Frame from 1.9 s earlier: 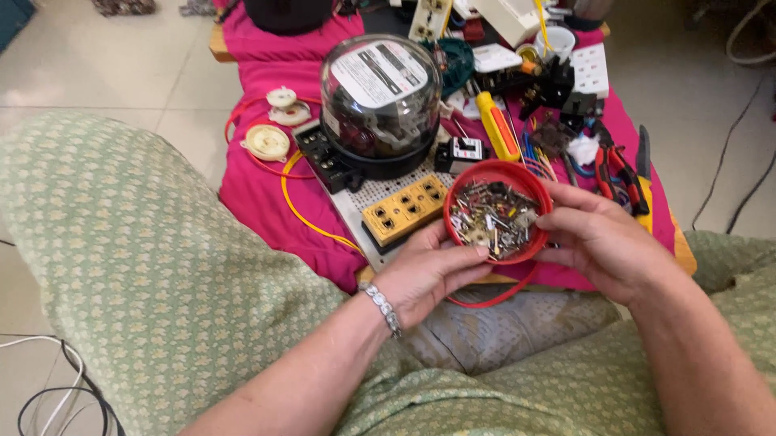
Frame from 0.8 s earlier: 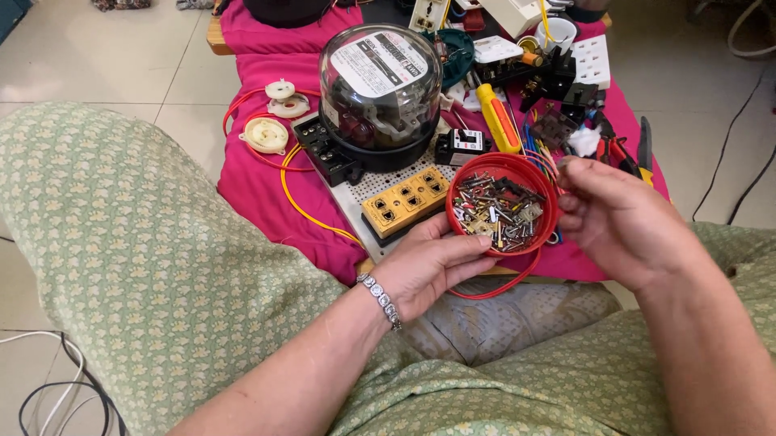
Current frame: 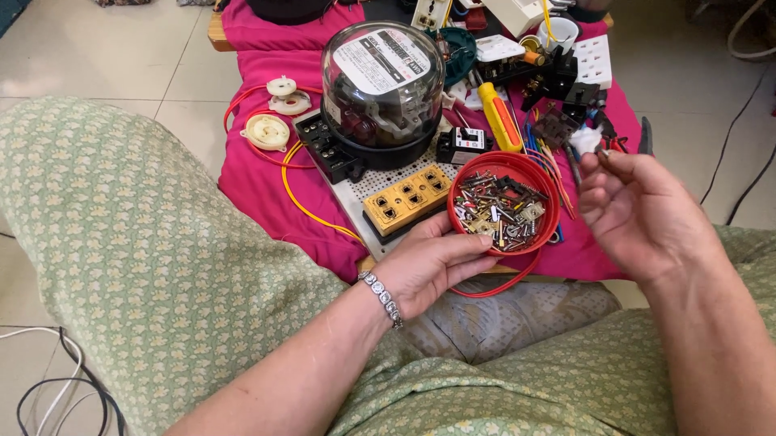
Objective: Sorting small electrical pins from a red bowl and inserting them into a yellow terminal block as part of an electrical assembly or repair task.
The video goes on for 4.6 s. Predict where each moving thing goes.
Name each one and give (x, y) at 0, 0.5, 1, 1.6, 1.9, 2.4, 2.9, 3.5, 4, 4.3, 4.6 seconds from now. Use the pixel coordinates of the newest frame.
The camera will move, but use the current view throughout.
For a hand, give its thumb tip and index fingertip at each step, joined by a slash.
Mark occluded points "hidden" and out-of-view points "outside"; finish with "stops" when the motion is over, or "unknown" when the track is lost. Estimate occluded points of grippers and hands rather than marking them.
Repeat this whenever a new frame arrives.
small metal screw: (604, 153) (529, 177) hidden hidden hidden hidden hidden hidden hidden hidden hidden
right hand: (613, 157)/(602, 153) (546, 192)/(545, 174) (540, 199)/(521, 190) (518, 200)/(497, 188) (536, 192)/(524, 180) (541, 191)/(523, 185) (532, 203)/(501, 193) (548, 201)/(514, 196) (563, 200)/(528, 192) (559, 198)/(522, 187) (584, 197)/(551, 203)

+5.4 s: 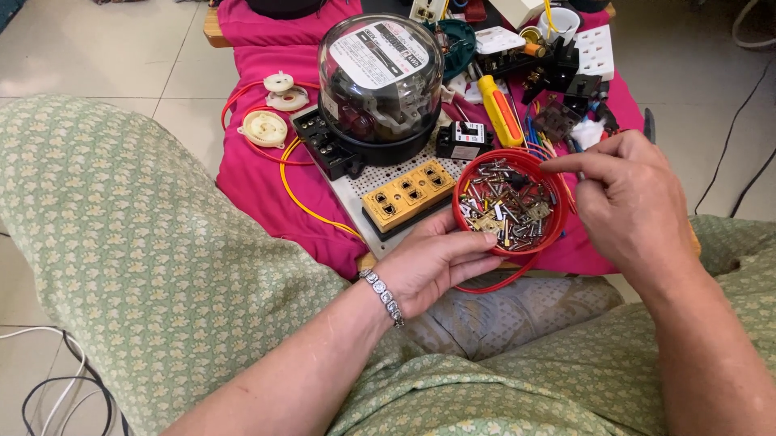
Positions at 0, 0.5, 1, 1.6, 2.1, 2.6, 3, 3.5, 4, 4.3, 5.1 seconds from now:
red bowl of screws and pins: (509, 202) (510, 209) (505, 211) (507, 213) (507, 211) (506, 210) (507, 214) (509, 216) (508, 214) (510, 216) (505, 233)
yellow socket block cover: (409, 193) (409, 193) (409, 193) (409, 193) (409, 193) (409, 193) (409, 193) (409, 193) (409, 193) (409, 193) (410, 176)
left hand: (488, 240)/(493, 218) (489, 245)/(493, 226) (488, 246)/(494, 225) (491, 249)/(494, 229) (490, 246)/(494, 227) (489, 245)/(494, 227) (492, 247)/(496, 232) (494, 248)/(499, 233) (491, 247)/(497, 233) (492, 248)/(499, 235) (498, 261)/(491, 238)
right hand: (592, 183)/(552, 173) (560, 193)/(551, 186) (552, 216)/(539, 207) (546, 215)/(544, 209) (549, 213)/(543, 204) (545, 214)/(544, 207) (548, 213)/(549, 214) (545, 211)/(547, 210) (550, 200)/(548, 204) (550, 196)/(552, 198) (443, 199)/(422, 151)

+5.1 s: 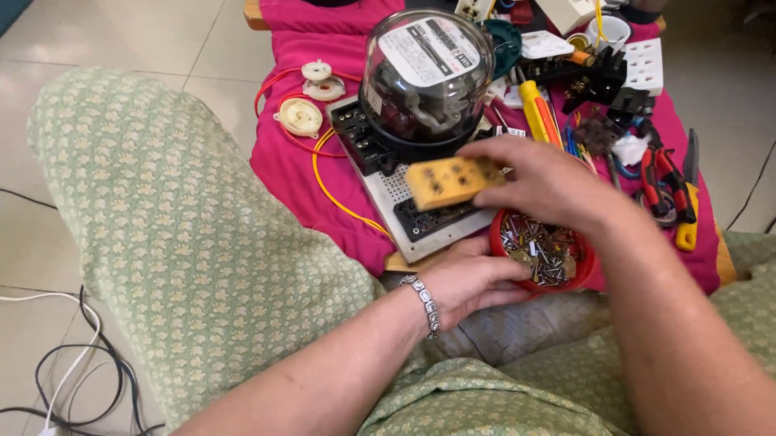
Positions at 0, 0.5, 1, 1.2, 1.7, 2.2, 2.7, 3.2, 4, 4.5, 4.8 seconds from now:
red bowl of screws and pins: (541, 246) (547, 241) (545, 242) (548, 242) (543, 255) (546, 245) (541, 211) stops
yellow socket block cover: (453, 180) (525, 165) (554, 177) (551, 174) (450, 203) stops
left hand: (533, 273)/(523, 249) (529, 271)/(534, 253) (529, 272)/(534, 254) (530, 273)/(536, 254) (524, 273)/(531, 260) (525, 271)/(536, 252) (518, 250)/(521, 229) stops
right hand: (483, 206)/(465, 156) (553, 195)/(543, 148) (578, 206)/(579, 161) (577, 204)/(574, 156) (487, 221)/(455, 173) (509, 204)/(497, 144) (593, 212)/(567, 208) (584, 221)/(532, 206) (586, 216)/(528, 203) (577, 211)/(523, 203) (572, 218)/(509, 203)

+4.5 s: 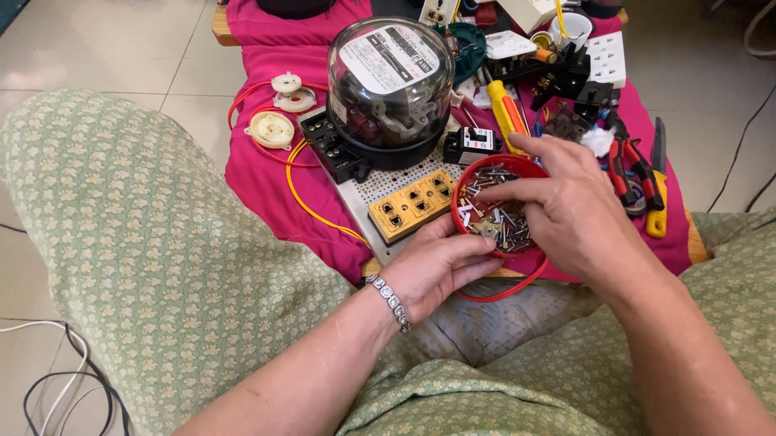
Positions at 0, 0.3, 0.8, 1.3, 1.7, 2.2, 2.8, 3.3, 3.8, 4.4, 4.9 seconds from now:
red bowl of screws and pins: (504, 206) (507, 207) (505, 205) (507, 206) (506, 203) (506, 205) (505, 205) (504, 206) (507, 211) (513, 223) (520, 250)
small silver pin: hidden hidden hidden hidden hidden hidden hidden hidden (484, 214) (515, 173) (457, 169)
left hand: (484, 244)/(487, 223) (485, 245)/(490, 222) (485, 244)/(488, 223) (489, 250)/(493, 222) (488, 248)/(492, 221) (492, 251)/(495, 223) (489, 249)/(492, 220) (488, 252)/(492, 223) (492, 254)/(494, 226) (496, 264)/(500, 235) (513, 286)/(503, 259)
right hand: (539, 206)/(488, 201) (536, 213)/(476, 202) (547, 216)/(484, 210) (545, 212)/(491, 214) (544, 222)/(490, 226) (500, 250)/(480, 233) (499, 233)/(496, 227) (495, 245)/(478, 229) (496, 220)/(497, 219) (525, 180)/(523, 161) (469, 180)/(463, 164)

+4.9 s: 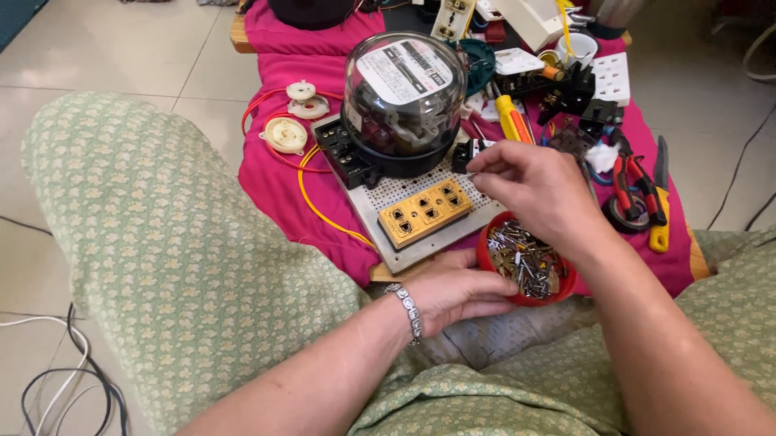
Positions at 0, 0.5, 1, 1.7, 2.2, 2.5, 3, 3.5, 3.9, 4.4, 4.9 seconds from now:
yellow socket block cover: (424, 212) (424, 212) (424, 212) (424, 212) (424, 212) (424, 212) (422, 211) (451, 195) (451, 196) (455, 200) (455, 200)
small silver pin: (468, 177) (443, 197) (440, 200) (437, 204) hidden hidden hidden hidden hidden hidden hidden
left hand: (519, 292)/(509, 266) (518, 291)/(508, 265) (518, 288)/(507, 262) (519, 289)/(507, 260) (518, 290)/(509, 260) (518, 290)/(507, 261) (516, 286)/(506, 258) (512, 280)/(501, 259) (513, 282)/(502, 259) (519, 285)/(504, 259) (510, 280)/(513, 255)
right hand: (479, 188)/(474, 173) (454, 198)/(447, 193) (445, 205)/(435, 205) (445, 207)/(439, 202) (441, 207)/(438, 202) (441, 205)/(441, 203) (443, 192)/(438, 198) (465, 192)/(462, 184) (466, 182)/(459, 178) (490, 169)/(478, 154) (534, 219)/(524, 224)

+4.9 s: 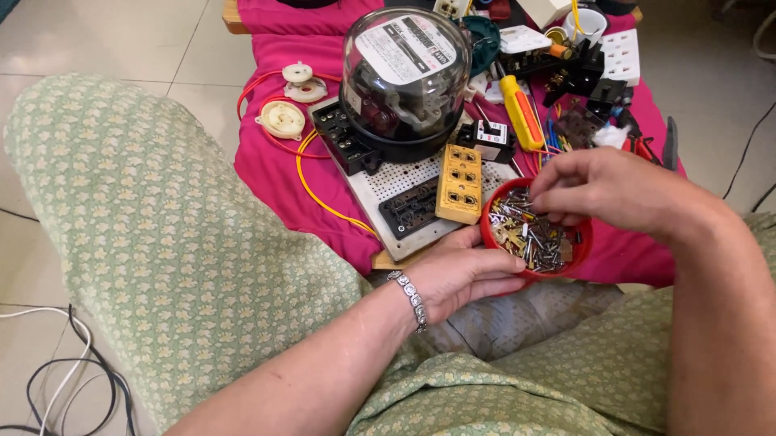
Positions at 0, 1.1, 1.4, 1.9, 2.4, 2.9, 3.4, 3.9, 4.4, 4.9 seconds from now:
red bowl of screws and pins: (536, 229) (534, 261) (524, 262) (530, 211) (525, 197) (520, 193) (520, 205) (525, 198) stops
yellow socket block cover: (460, 183) (430, 188) (423, 206) (433, 194) stops
left hand: (517, 266)/(520, 241) (529, 293)/(521, 265) (524, 283)/(513, 259) (510, 255)/(513, 224) (507, 243)/(509, 212) (498, 218)/(503, 213) (497, 225)/(501, 216) stops
right hand: (542, 203)/(532, 209) (444, 213)/(413, 167) (439, 219)/(398, 184) (589, 205)/(546, 196) (574, 223)/(510, 212) (568, 192)/(570, 148) (574, 217)/(566, 186) (573, 216)/(518, 205) (587, 199)/(534, 198) (600, 197)/(552, 208)

